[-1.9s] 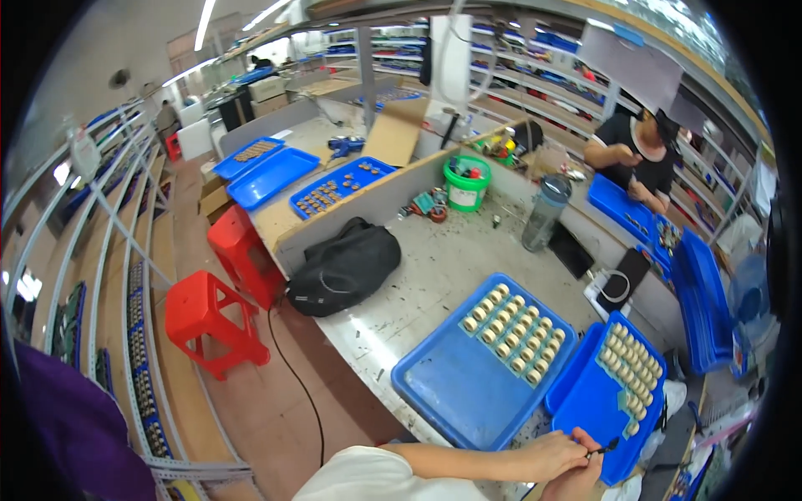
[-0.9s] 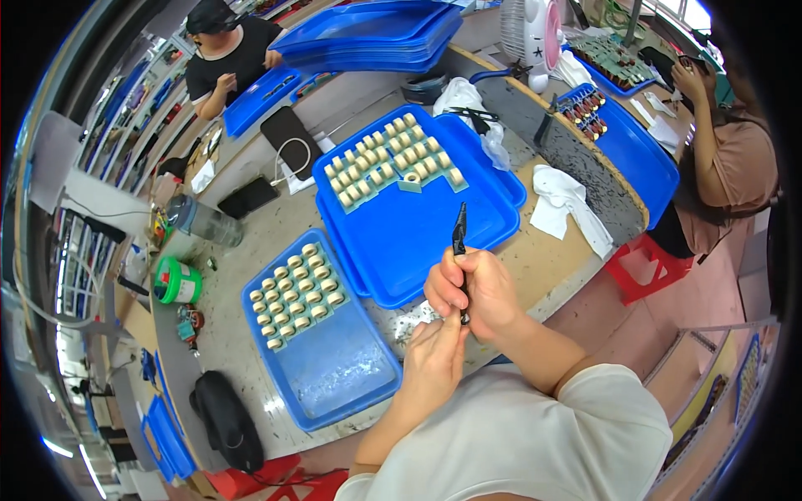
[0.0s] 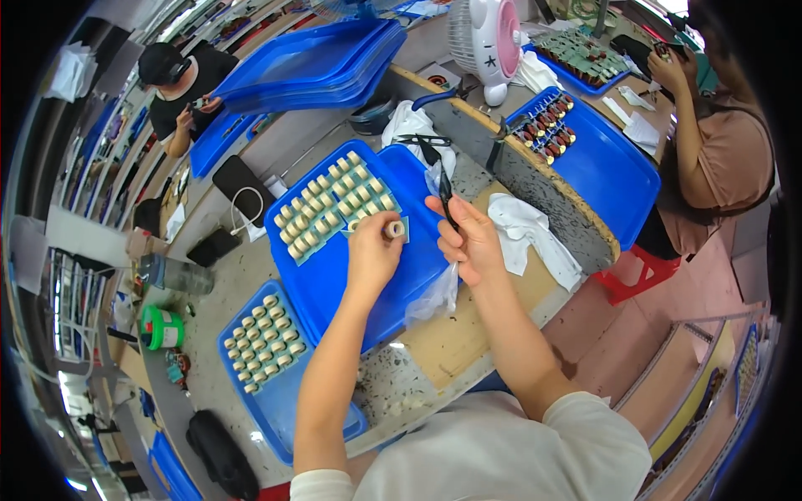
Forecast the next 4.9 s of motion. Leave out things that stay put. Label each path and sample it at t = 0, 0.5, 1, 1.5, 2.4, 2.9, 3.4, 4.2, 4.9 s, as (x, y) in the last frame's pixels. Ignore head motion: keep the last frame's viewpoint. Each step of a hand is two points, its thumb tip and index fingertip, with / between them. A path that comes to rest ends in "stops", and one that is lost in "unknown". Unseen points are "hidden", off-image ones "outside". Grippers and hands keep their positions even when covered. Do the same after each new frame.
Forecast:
black cone-shaped glue bag: (447, 207) (392, 295) (338, 407) (325, 414) (325, 414) (329, 412) (354, 408) (335, 412) (338, 414)
cream ring on green board: (395, 229) (316, 376) (301, 398) (304, 408) (313, 406) (308, 408) (309, 392) (319, 403) (326, 404)
left hand: (399, 237)/(393, 219) (340, 390)/(308, 369) (316, 411)/(297, 393) (327, 419)/(293, 406) (319, 420)/(310, 402) (304, 422)/(310, 407) (301, 404)/(302, 386) (334, 421)/(302, 402) (320, 418)/(319, 401)
right hand: (459, 198)/(436, 199) (401, 297)/(397, 293) (351, 413)/(334, 402) (337, 426)/(326, 415) (341, 429)/(321, 420) (344, 429)/(326, 416) (362, 424)/(354, 404) (346, 430)/(332, 421) (351, 433)/(334, 425)

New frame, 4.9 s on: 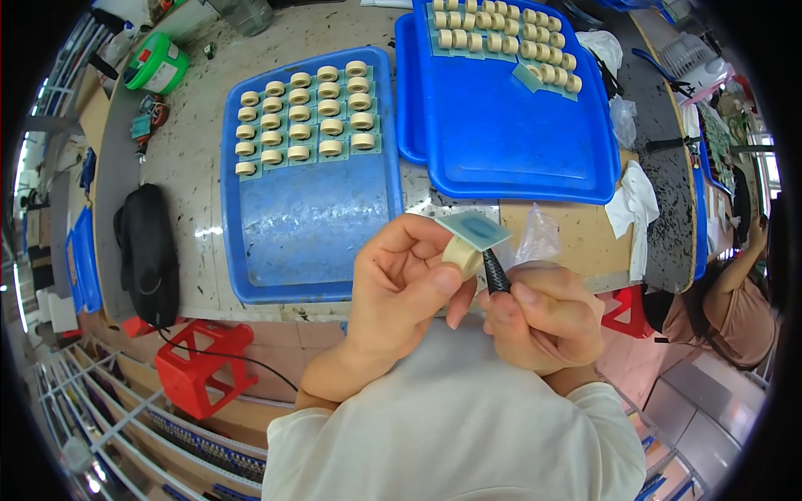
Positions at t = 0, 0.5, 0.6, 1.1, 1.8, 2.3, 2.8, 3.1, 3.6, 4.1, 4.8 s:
black cone-shaped glue bag: (495, 273) (495, 268) (489, 265) (546, 256) (546, 248) (607, 165) (611, 131) (617, 130) (615, 135) (529, 284) (472, 272)
cream ring on green board: (467, 247) (464, 246) (460, 244) (255, 212) (249, 186) stops
cream ring on green board: (528, 76) (528, 76) (528, 76) (528, 76) (528, 76) (528, 76) (533, 79) (537, 81) (496, 203) (437, 226) (444, 242)
left hand: (452, 267)/(451, 235) (430, 257)/(458, 240) (424, 253)/(453, 237) (262, 216)/(247, 206) (252, 191)/(238, 186) (246, 187)/(220, 173) (532, 83)/(522, 67) (537, 92)/(528, 78) (473, 247)/(457, 173) (427, 268)/(411, 204) (451, 285)/(410, 228)
right hand: (476, 309)/(503, 292) (479, 304)/(500, 289) (475, 304)/(499, 288) (564, 287)/(576, 258) (558, 269)/(569, 251) (628, 176)/(618, 161) (619, 141)/(621, 127) (624, 141)/(622, 128) (624, 146)/(622, 137) (509, 301)/(556, 281) (464, 306)/(493, 283)

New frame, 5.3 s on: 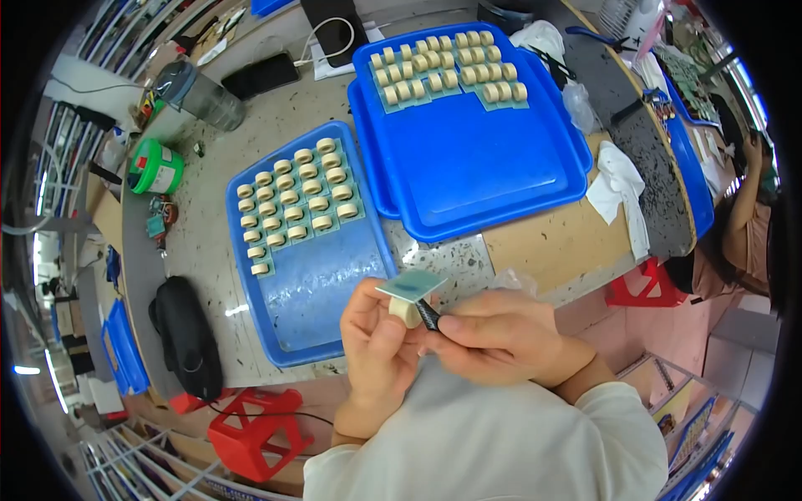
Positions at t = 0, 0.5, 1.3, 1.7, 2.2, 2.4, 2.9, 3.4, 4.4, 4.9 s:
black cone-shaped glue bag: (429, 316) (433, 307) (473, 321) (457, 322) (456, 307) (457, 312) (461, 301) (527, 272) (528, 215) (562, 191)
cream ring on green board: (409, 298) (413, 296) (403, 269) (411, 277) (421, 292) (426, 295) (430, 292) (329, 272) (264, 282) (265, 280)
left hand: (393, 326)/(395, 292) (369, 322)/(402, 275) (363, 276)/(382, 257) (404, 305)/(393, 267) (433, 318)/(394, 275) (428, 322)/(399, 281) (398, 312)/(428, 280) (335, 278)/(322, 269) (267, 283)/(253, 277) (269, 279)/(252, 280)
right hand: (431, 346)/(442, 325) (443, 333)/(443, 319) (458, 351)/(480, 334) (449, 354)/(463, 333) (451, 341)/(459, 322) (452, 345)/(463, 329) (456, 334)/(475, 316) (537, 299)/(552, 280) (543, 219)/(539, 209) (582, 197)/(567, 180)

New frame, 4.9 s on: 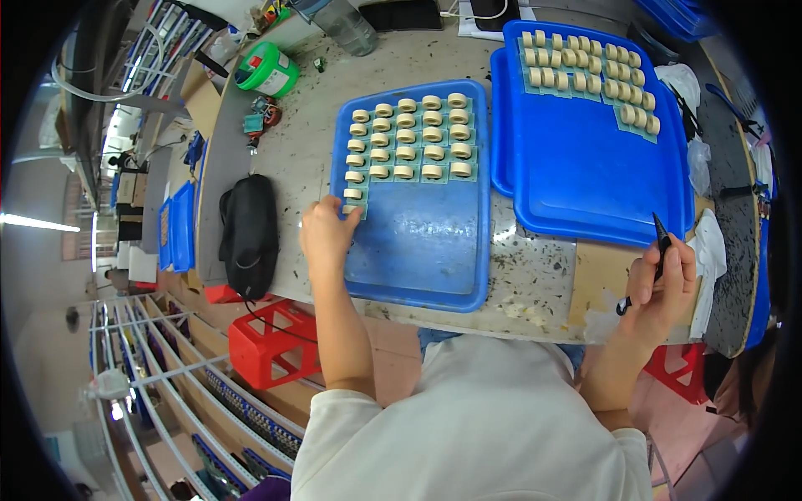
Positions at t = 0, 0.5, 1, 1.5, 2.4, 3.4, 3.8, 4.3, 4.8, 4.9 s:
black cone-shaped glue bag: (662, 242) (649, 238) (654, 232) (660, 151) (640, 248) (517, 303) (516, 300) (539, 327) (531, 312) (533, 303)
cream ring on green board: (352, 210) (378, 193) stops
cream ring on green board: (534, 76) (534, 76) (534, 76) (534, 76) (530, 249) (500, 280) (498, 284) (509, 269) stops
left hand: (356, 211)/(339, 206) (382, 195)/(365, 190) (384, 192)/(365, 187) (527, 89)/(523, 72) (522, 287)/(516, 233) (491, 307)/(480, 264) (469, 290)/(492, 273) (462, 259)/(498, 256) (489, 277)/(493, 247) (494, 291)/(492, 251)
right hand: (676, 255)/(669, 234) (666, 248)/(657, 231) (669, 241)/(663, 223) (676, 153)/(669, 144) (640, 256)/(653, 243) (519, 319)/(536, 317) (510, 321)/(532, 313) (529, 340)/(554, 329) (514, 335)/(540, 330) (518, 324)/(541, 320)

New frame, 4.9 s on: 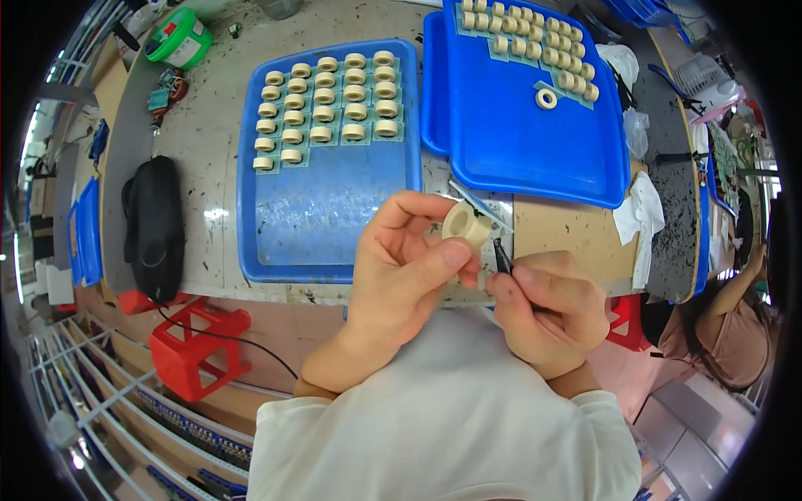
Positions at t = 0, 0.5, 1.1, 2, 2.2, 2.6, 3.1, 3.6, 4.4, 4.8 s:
black cone-shaped glue bag: (503, 259) (503, 251) (511, 250) (577, 232) (585, 229) (591, 223) (589, 222) (583, 216) (578, 212) (582, 207)
cream ring on green board: (470, 220) (480, 225) (495, 230) (480, 197) (418, 192) (324, 167) (320, 157) stops
left hand: (458, 249)/(448, 205) (465, 260)/(443, 210) (456, 238)/(468, 228) (450, 193)/(484, 197) (419, 201)/(406, 188) (329, 173)/(314, 164) (327, 161)/(310, 159) (295, 164)/(273, 156) (301, 160)/(278, 160) (542, 256)/(544, 232)
right hand: (485, 285)/(517, 276) (490, 277)/(519, 266) (496, 274)/(531, 262) (586, 245)/(596, 240) (593, 237)/(599, 239) (601, 231)/(607, 231) (597, 228)/(605, 231) (588, 220)/(597, 224) (582, 215)/(592, 216) (581, 213)/(588, 199)

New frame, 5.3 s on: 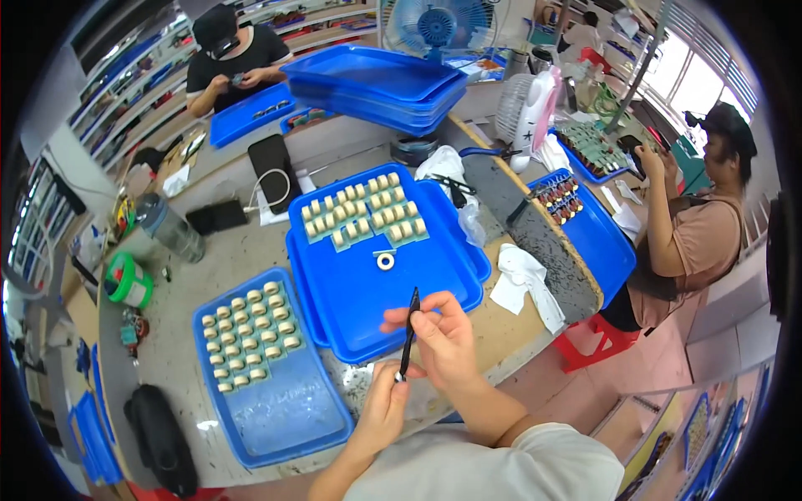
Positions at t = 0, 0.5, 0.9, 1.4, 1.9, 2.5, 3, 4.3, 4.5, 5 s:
black cone-shaped glue bag: (411, 323) (391, 325) (405, 318) (406, 318) (430, 283) (451, 256) (447, 255) (361, 401) (361, 400) (362, 394)
cream ring on green board: (385, 261) (385, 261) (385, 261) (385, 261) (385, 261) (380, 262) (395, 338) (321, 392) (324, 396) (323, 399)
left hand: (406, 381)/(413, 373) (379, 375)/(393, 372) (399, 371)/(400, 384) (398, 379)/(394, 394) (389, 355)/(387, 355) (390, 270)/(367, 260) (402, 354)/(398, 327) (345, 404)/(315, 382) (352, 408)/(318, 387) (354, 410)/(317, 386)
right hand: (417, 318)/(419, 305) (381, 368)/(349, 359) (407, 349)/(388, 368) (411, 322)/(396, 344) (429, 278)/(406, 292) (460, 244)/(445, 235) (452, 251)/(447, 244) (371, 416)/(375, 400) (367, 415)/(375, 401) (365, 406)/(377, 395)

